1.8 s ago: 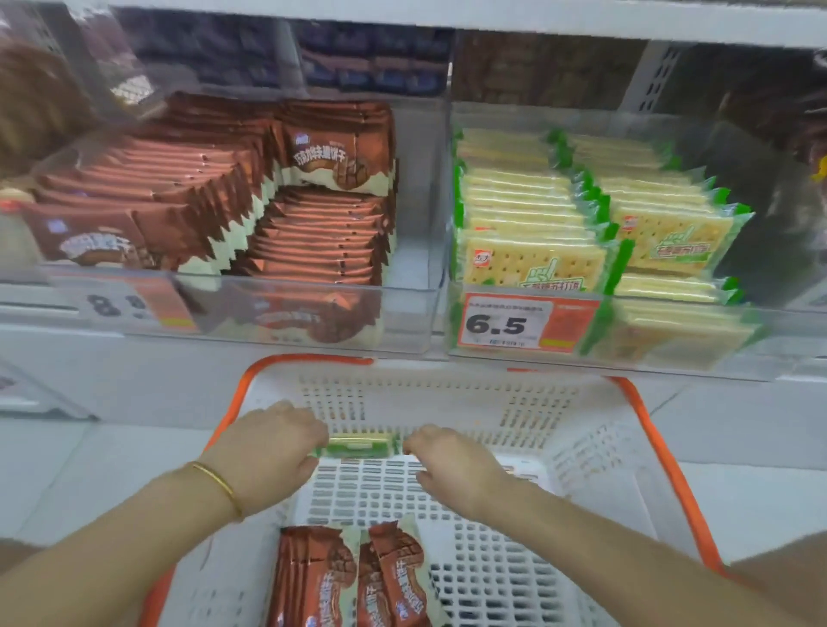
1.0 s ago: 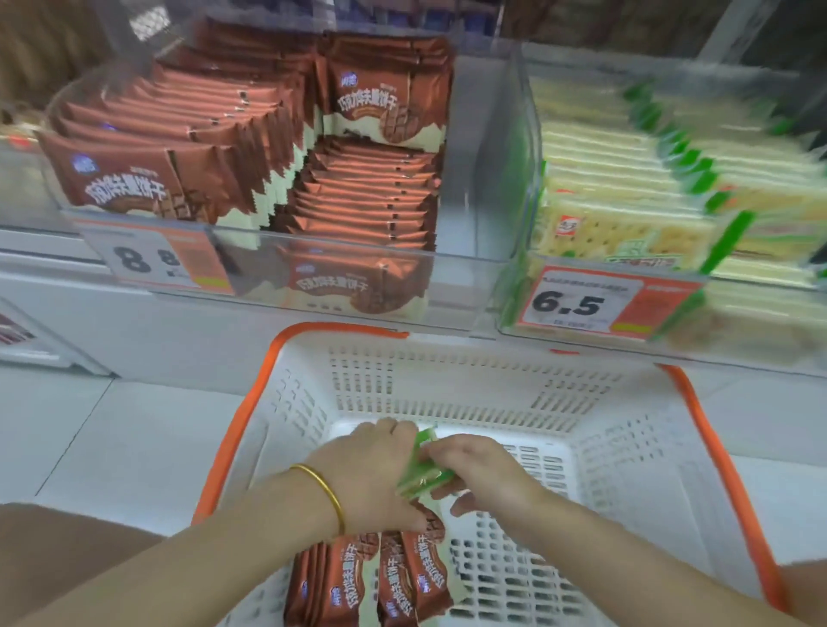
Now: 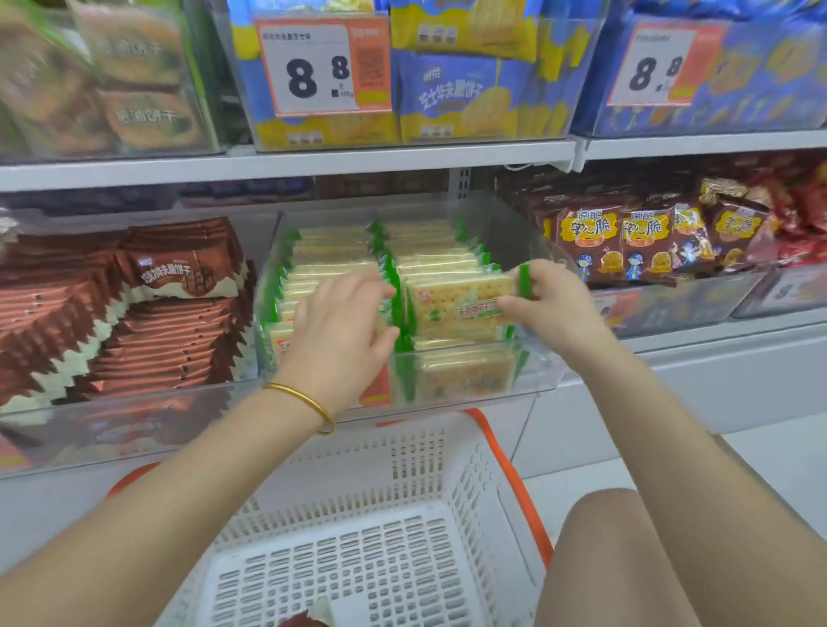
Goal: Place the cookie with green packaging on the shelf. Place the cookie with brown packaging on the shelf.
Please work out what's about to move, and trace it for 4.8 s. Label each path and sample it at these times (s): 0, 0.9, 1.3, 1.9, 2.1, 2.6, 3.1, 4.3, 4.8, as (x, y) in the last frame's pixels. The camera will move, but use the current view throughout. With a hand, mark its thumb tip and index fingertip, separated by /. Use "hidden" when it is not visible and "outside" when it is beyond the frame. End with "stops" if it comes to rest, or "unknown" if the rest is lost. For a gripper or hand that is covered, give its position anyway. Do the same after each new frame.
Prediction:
green cracker packet: (465, 300) (449, 314) stops
brown waffle cookie packet: outside outside outside outside outside (48, 285) (170, 281) (133, 296) (133, 296)
brown waffle cookie packet: outside outside outside outside outside outside outside outside (188, 586)
left hand: (394, 320)/(394, 281) (358, 370)/(372, 340) (134, 600)/(159, 580) outside/(147, 605) (138, 616)/(160, 594) (16, 382)/(26, 360) (71, 400)/(85, 400) (132, 535)/(156, 533) (71, 430)/(97, 411)
right hand: (495, 299)/(513, 296) (467, 299)/(484, 276) outside/(237, 606) outside outside (111, 270)/(118, 261) (187, 281)/(229, 268) outside/(259, 611) (189, 581)/(199, 549)

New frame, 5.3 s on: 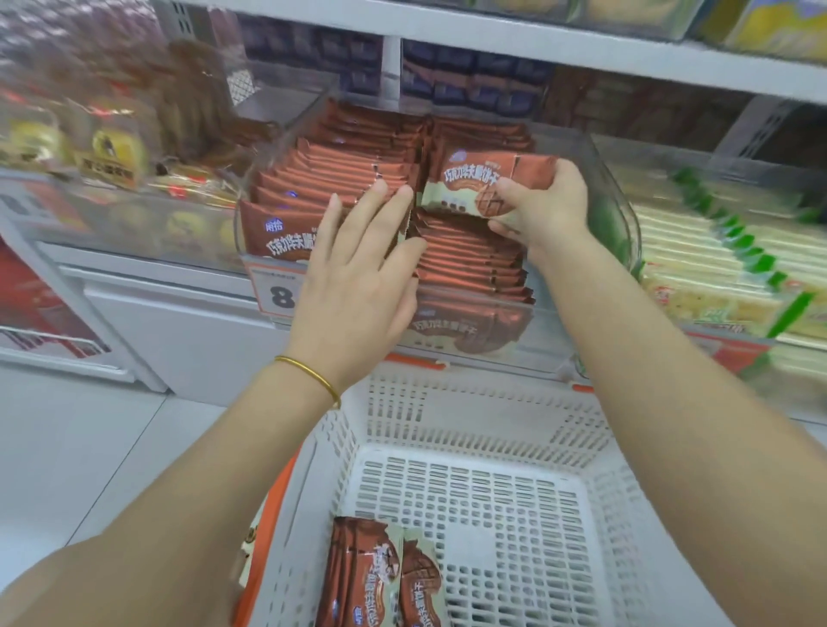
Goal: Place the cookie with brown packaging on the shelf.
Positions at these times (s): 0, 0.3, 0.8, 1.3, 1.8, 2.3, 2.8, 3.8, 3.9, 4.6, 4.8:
brown waffle cookie packet: (485, 185) (472, 190) (469, 193) (472, 195) (472, 195) (472, 195) hidden hidden hidden hidden hidden
brown waffle cookie packet: (377, 575) (377, 575) (377, 575) (377, 575) (372, 593) (464, 448) (495, 195) (470, 194) stops
brown waffle cookie packet: (421, 582) (421, 582) (421, 582) (421, 582) (421, 582) (421, 582) (421, 582) (421, 582) (421, 582) (426, 605) (437, 567)
left hand: (404, 272)/(409, 249) (410, 275)/(414, 249) (417, 285)/(416, 264) (380, 480)/(386, 471) (350, 524)/(350, 498) (440, 452)/(445, 419) (426, 274)/(410, 222) (432, 337)/(435, 313) (422, 398)/(419, 382) (392, 477)/(399, 449) (405, 486)/(413, 455)
right hand: (496, 183)/(517, 170) (477, 189)/(518, 179) (484, 205)/(538, 181) (427, 485)/(417, 467) (382, 580)/(388, 542) (489, 444)/(485, 415) (506, 194)/(525, 172) (495, 254)/(519, 217) (463, 389)/(468, 365) (428, 596)/(423, 544) (439, 558)/(447, 537)

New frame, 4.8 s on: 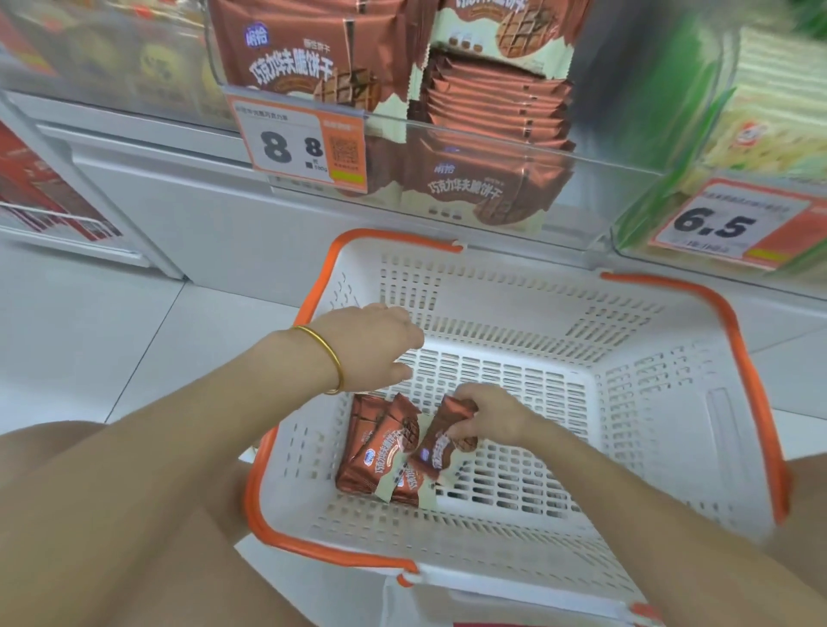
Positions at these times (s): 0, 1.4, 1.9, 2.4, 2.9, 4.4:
brown waffle cookie packet: (443, 437) (507, 28) (510, 24) (510, 24) (510, 24) hidden
brown waffle cookie packet: (385, 449) (385, 449) (385, 449) (381, 451) (491, 293) (512, 21)
left hand: (414, 362)/(424, 336) (427, 103)/(423, 71) (395, 283)/(404, 287) (382, 315)/(400, 298) (440, 290)/(445, 264) (401, 261)/(414, 255)
right hand: (446, 431)/(454, 414) (515, 48)/(594, 10) (449, 323)/(440, 311) (394, 443)/(407, 419) (506, 304)/(504, 275) (467, 279)/(459, 257)

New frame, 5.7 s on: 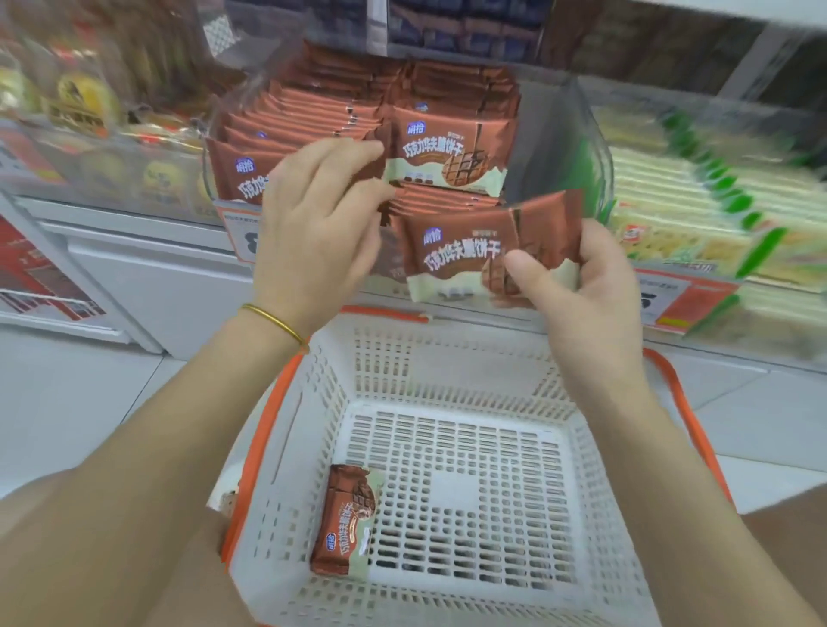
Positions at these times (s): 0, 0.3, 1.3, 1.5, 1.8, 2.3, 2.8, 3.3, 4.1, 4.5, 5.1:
brown waffle cookie packet: (491, 248) (463, 133) (445, 163) (445, 163) (445, 163) (445, 163) hidden hidden hidden hidden hidden
brown waffle cookie packet: (346, 520) (346, 520) (346, 520) (346, 520) (346, 527) (447, 321) (451, 147) (445, 166) (456, 163) stops
brown waffle cookie packet: hidden hidden hidden hidden (340, 510) (340, 510) (340, 510) (340, 510) (340, 510) (346, 521) (483, 195)
left hand: (362, 202)/(378, 192) (356, 225)/(362, 195) (359, 329)/(367, 329) (346, 352)/(352, 350) (357, 337)/(359, 340) (405, 247)/(403, 256) (356, 218)/(366, 195) (363, 217)/(370, 203) (331, 327)/(345, 318) (348, 330)/(359, 326) (405, 161)/(398, 126)
right hand: (503, 250)/(518, 234) (487, 140)/(509, 117) (380, 429)/(375, 405) (355, 511)/(367, 457) (364, 508)/(369, 492) (477, 324)/(484, 287) (469, 158)/(495, 132) (461, 188)/(516, 158) (359, 509)/(353, 455) (354, 506)/(366, 497) (509, 205)/(529, 184)

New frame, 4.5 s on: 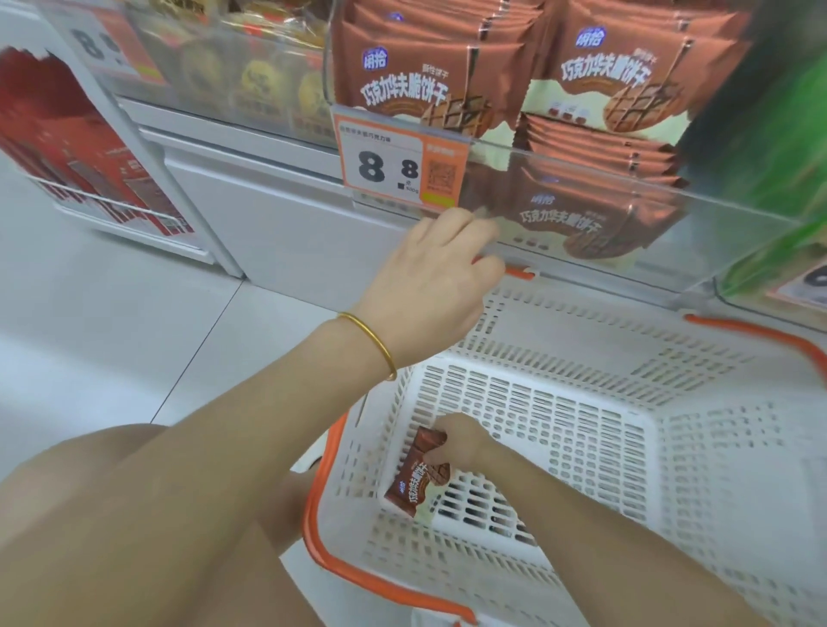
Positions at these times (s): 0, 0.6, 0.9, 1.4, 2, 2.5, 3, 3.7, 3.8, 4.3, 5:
brown waffle cookie packet: (420, 473) outside (716, 15) (677, 40) (679, 27) outside stops
left hand: (460, 279)/(470, 276) (617, 52)/outside (548, 131)/(534, 114) (545, 122)/(532, 109) (562, 48)/outside outside (578, 124)/outside (591, 80)/outside (600, 75)/outside (636, 24)/outside (562, 182)/(586, 144)
right hand: (422, 456)/(433, 449) (750, 131)/(800, 98) (674, 55)/(720, 22) (655, 83)/(725, 19) (676, 27)/(754, 34) outside/(664, 33) outside outside outside/(682, 13) outside/(708, 3) (653, 113)/(647, 86)

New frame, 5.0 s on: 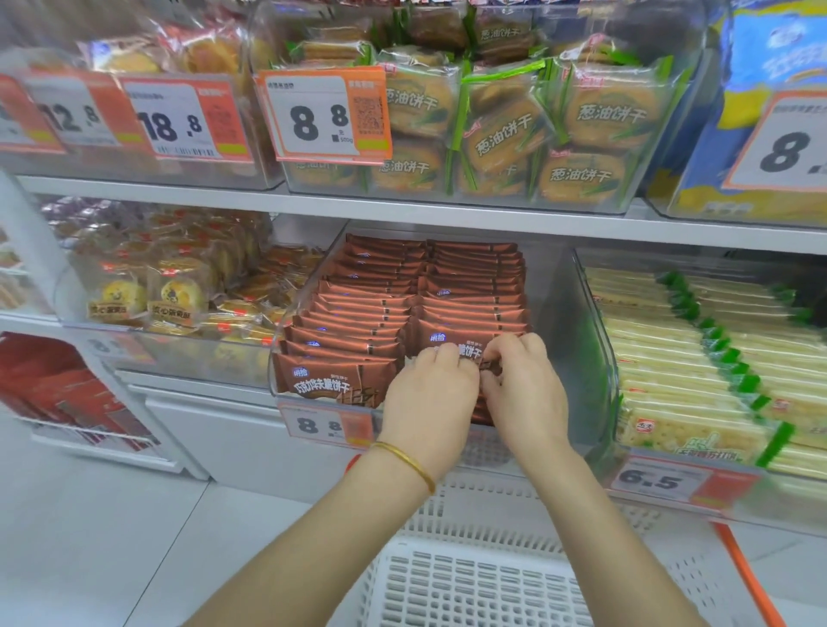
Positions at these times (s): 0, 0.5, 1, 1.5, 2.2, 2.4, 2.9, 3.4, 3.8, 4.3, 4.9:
clear plastic bin of brown cookie packets: (426, 356) (426, 356) (426, 356) (426, 356) (431, 359) (430, 357) (431, 333) (434, 326) (432, 324) (417, 323) (417, 323)
left hand: (443, 424)/(450, 401) (342, 332)/(336, 310) (374, 293)/(361, 278) (375, 287)/(360, 269) (414, 428)/(412, 430) (422, 410)/(418, 420) (423, 380)/(426, 384) (421, 369)/(426, 375) (422, 369)/(422, 379) (649, 432)/(647, 424) (675, 327)/(642, 312)
right hand: (494, 368)/(485, 353) (352, 367)/(391, 326) (376, 369)/(391, 323) (414, 384)/(419, 332) (490, 442)/(498, 441) (492, 433)/(499, 436) (498, 398)/(502, 395) (495, 391)/(499, 384) (491, 393)/(497, 389) (758, 460)/(734, 439) (795, 335)/(762, 312)

